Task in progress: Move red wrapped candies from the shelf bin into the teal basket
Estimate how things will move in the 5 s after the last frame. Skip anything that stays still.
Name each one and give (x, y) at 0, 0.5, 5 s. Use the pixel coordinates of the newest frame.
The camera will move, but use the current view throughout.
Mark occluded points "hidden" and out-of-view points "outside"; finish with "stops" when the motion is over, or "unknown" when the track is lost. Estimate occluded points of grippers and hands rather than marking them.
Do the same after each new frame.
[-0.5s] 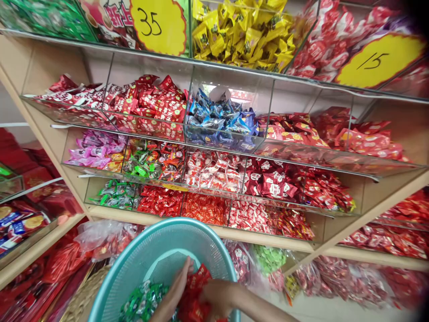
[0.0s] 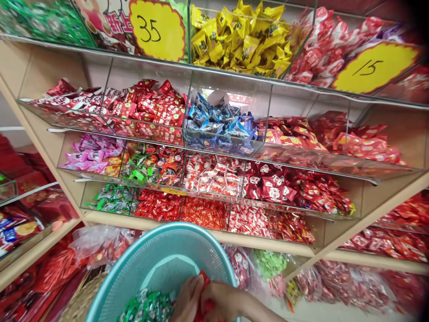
bunch of red wrapped candies: (203, 298) (204, 298) (189, 301)

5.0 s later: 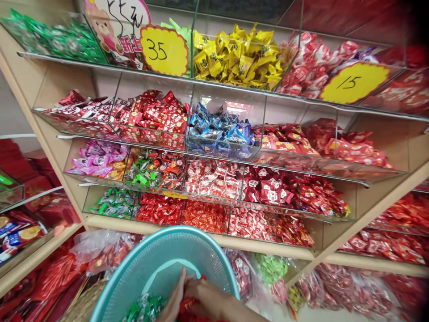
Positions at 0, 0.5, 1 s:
bunch of red wrapped candies: (191, 305) (205, 302) (214, 296)

